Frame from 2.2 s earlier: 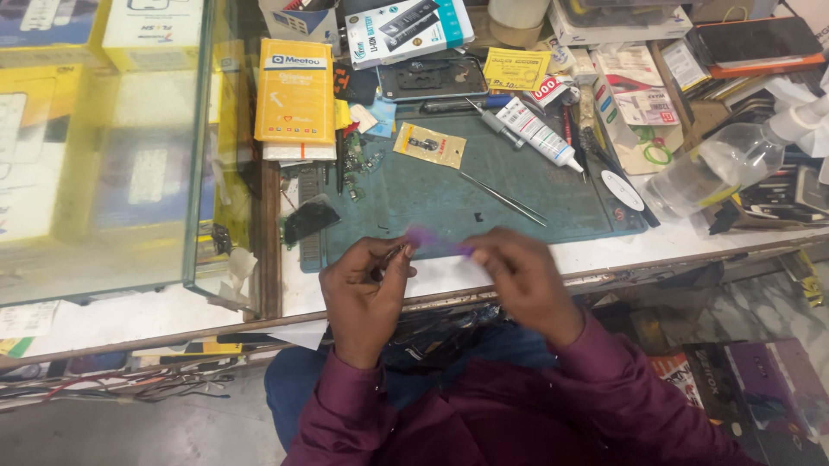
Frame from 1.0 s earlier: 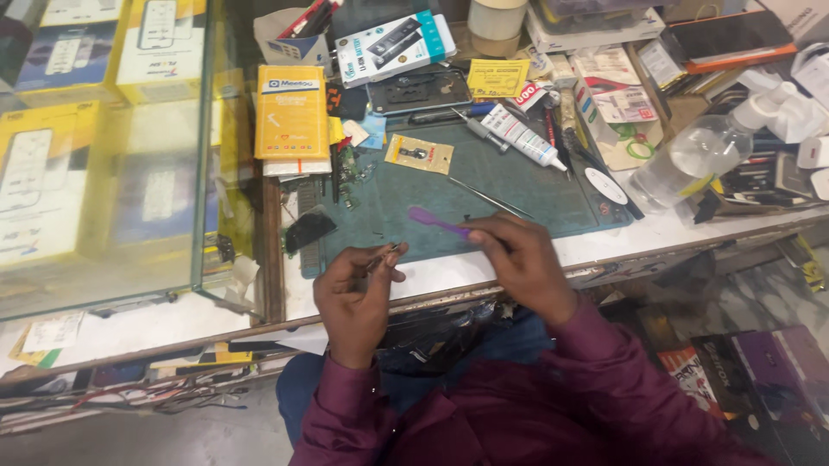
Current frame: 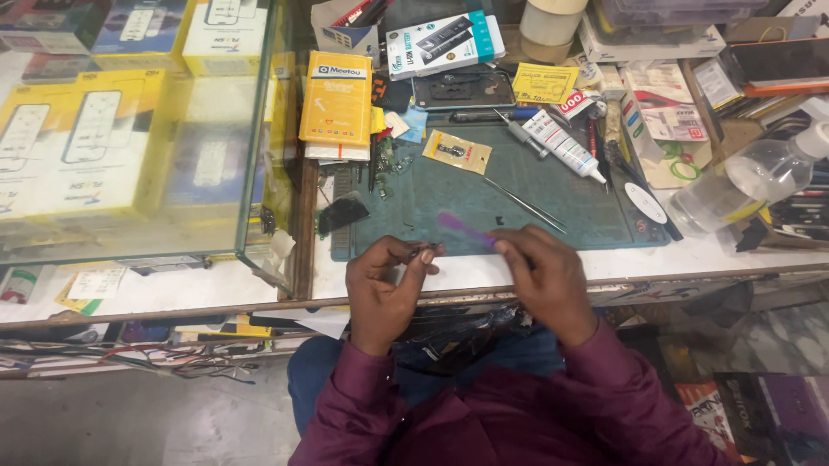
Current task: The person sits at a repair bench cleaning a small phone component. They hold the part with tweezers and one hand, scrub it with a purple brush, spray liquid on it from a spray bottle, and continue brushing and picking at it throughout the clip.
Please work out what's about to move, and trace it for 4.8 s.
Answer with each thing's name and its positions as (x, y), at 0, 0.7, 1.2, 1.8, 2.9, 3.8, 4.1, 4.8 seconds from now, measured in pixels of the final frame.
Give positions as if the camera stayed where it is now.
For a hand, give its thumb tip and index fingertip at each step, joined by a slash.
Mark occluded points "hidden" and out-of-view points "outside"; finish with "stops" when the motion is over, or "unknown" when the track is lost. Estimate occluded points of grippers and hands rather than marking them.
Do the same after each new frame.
purple toothbrush: (495, 242) (486, 268) (511, 239) (486, 266) (495, 250) (490, 264) (484, 282) (495, 250)
small phone circuit board: (417, 251) (411, 253) (414, 246) (418, 262) (427, 257) (416, 261) (434, 257) (425, 259)
right hand: (502, 250)/(496, 240) (497, 262)/(483, 248) (512, 244)/(506, 234) (488, 265)/(492, 263) (496, 257)/(494, 254) (489, 263)/(489, 257) (494, 273)/(488, 267) (496, 259)/(494, 253)

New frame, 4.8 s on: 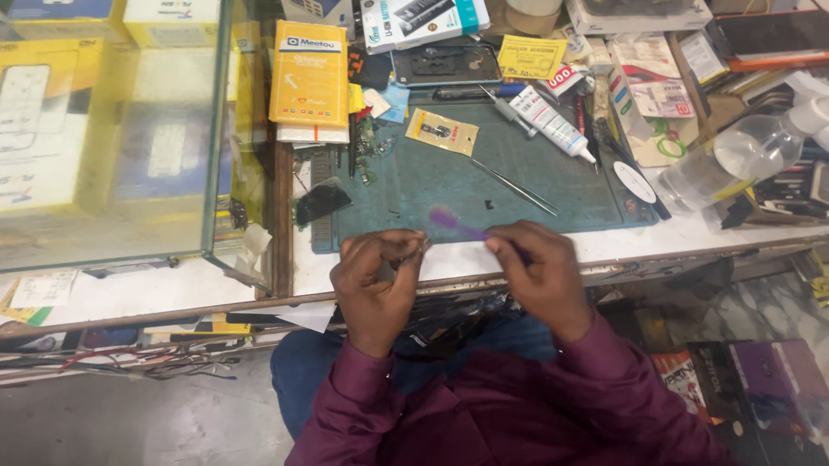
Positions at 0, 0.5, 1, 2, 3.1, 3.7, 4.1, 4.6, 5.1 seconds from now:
purple toothbrush: (487, 237) (483, 236) (478, 238) (478, 241) (490, 238) (498, 233) (479, 257) (586, 187) (576, 184)
small phone circuit board: (414, 249) (410, 249) (411, 247) (410, 251) (415, 251) (417, 249) (420, 245) (411, 238) (411, 232)
left hand: (421, 246)/(410, 250) (417, 249)/(408, 250) (414, 250)/(404, 251) (420, 250)/(412, 254) (421, 248)/(410, 252) (422, 251)/(412, 254) (419, 252)/(414, 253) (419, 240)/(411, 229) (418, 235)/(417, 222)
right hand: (489, 246)/(486, 240) (488, 247)/(487, 241) (485, 251)/(480, 245) (486, 253)/(481, 245) (491, 246)/(486, 240) (494, 241)/(489, 233) (491, 256)/(487, 247) (568, 181)/(571, 169) (528, 193)/(533, 186)

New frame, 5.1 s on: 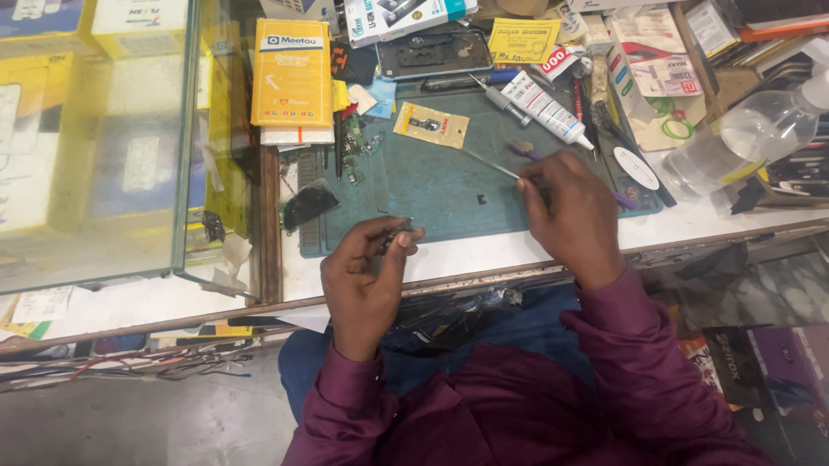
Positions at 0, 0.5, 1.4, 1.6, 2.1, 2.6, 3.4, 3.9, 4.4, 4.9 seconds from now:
metal tweezers: (508, 172) (532, 179) (507, 219) (503, 226) (500, 211) (506, 213) (502, 210) (503, 214) (493, 217) (504, 217)
small phone circuit board: (398, 233) (409, 225) (432, 237) (433, 238) (427, 245) (426, 243) (422, 250) (425, 249) (418, 253) (426, 248)
left hand: (405, 236)/(404, 222) (420, 228)/(428, 215) (433, 243)/(435, 224) (431, 244)/(430, 232) (428, 245)/(428, 234) (430, 245)/(428, 235) (429, 246)/(427, 239) stops
right hand: (521, 186)/(526, 178) (497, 198)/(497, 181) (465, 232)/(470, 221) (462, 234)/(465, 227) (469, 228)/(469, 222) (468, 225)/(472, 218) (469, 231)/(473, 221) (463, 230)/(468, 218) stops

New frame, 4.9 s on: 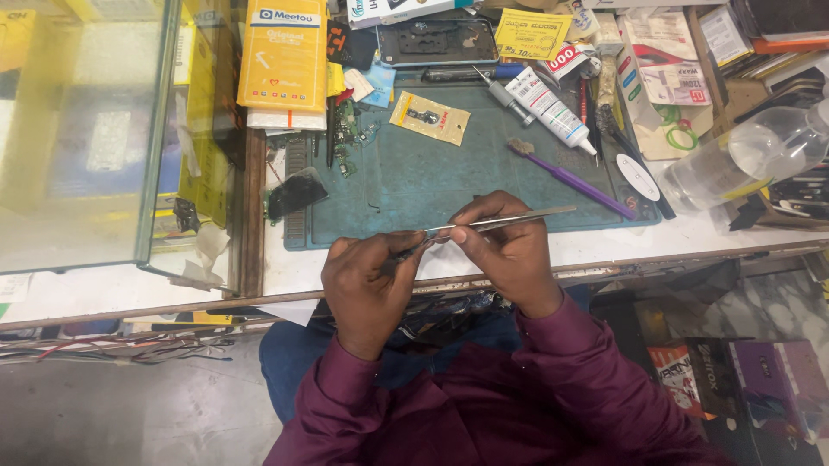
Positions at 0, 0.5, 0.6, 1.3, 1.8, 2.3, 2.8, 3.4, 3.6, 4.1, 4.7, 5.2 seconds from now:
metal tweezers: (500, 221) (496, 230) (493, 222) (501, 220) (500, 230) (498, 216) (505, 223) (496, 228) (496, 241) (496, 220) (511, 232) (506, 231)

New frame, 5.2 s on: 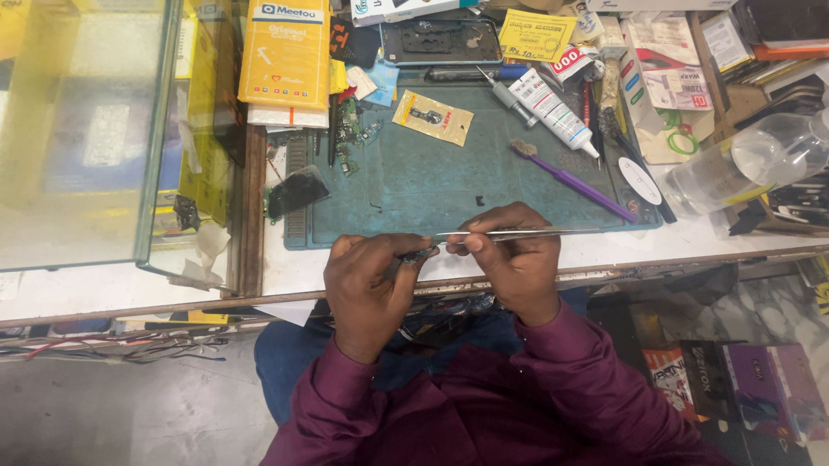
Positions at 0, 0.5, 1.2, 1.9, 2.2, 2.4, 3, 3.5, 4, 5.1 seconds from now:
metal tweezers: (510, 233) (504, 250) (510, 225) (499, 227) (518, 215) (519, 218) (507, 246) (504, 234) stops
small phone circuit board: (421, 252) (429, 249) (413, 260) (413, 262) (413, 258) (404, 249) (419, 244) (430, 238) stops
left hand: (415, 255)/(421, 245) (418, 253)/(421, 246) (413, 257)/(420, 248) (414, 261)/(415, 255) (420, 256)/(421, 248) (412, 250)/(415, 238) (432, 249)/(431, 241) (413, 233)/(418, 250) (402, 229)/(419, 244) (424, 246)/(415, 241)
right hand: (472, 241)/(479, 229) (452, 245)/(458, 236) (471, 241)/(475, 232) (461, 252)/(464, 237) (485, 233)/(481, 219) (481, 230)/(480, 218) (446, 246)/(443, 235) (449, 236)/(445, 224) (449, 234)/(446, 226) (450, 230)/(452, 225)

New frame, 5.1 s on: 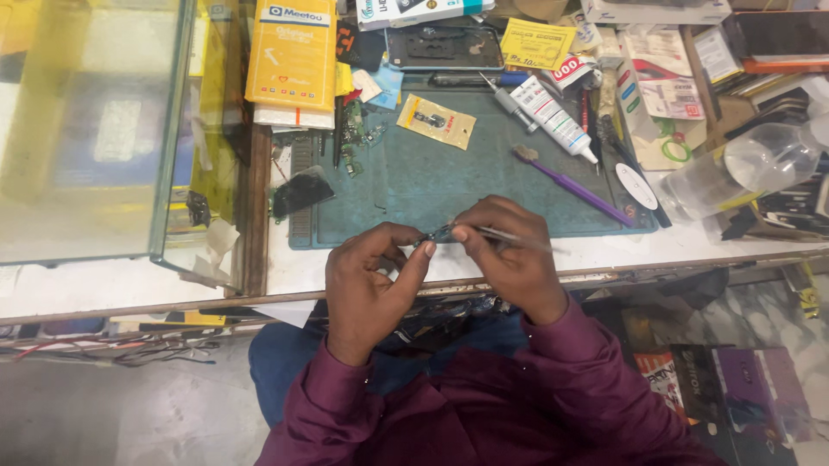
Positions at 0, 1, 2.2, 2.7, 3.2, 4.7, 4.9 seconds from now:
purple toothbrush: (574, 186) (580, 185) (494, 241) (492, 234) (491, 233) (504, 224) (498, 230)
metal tweezers: (509, 238) (522, 189) stops
small phone circuit board: (437, 236) (415, 237) (431, 249) (432, 240) (439, 235) stops
right hand: (455, 231)/(457, 226) (573, 194)/(583, 176) (498, 246)/(481, 229) (487, 237)/(476, 222) (485, 237)/(475, 224) (497, 230)/(486, 215) (492, 236)/(483, 222)

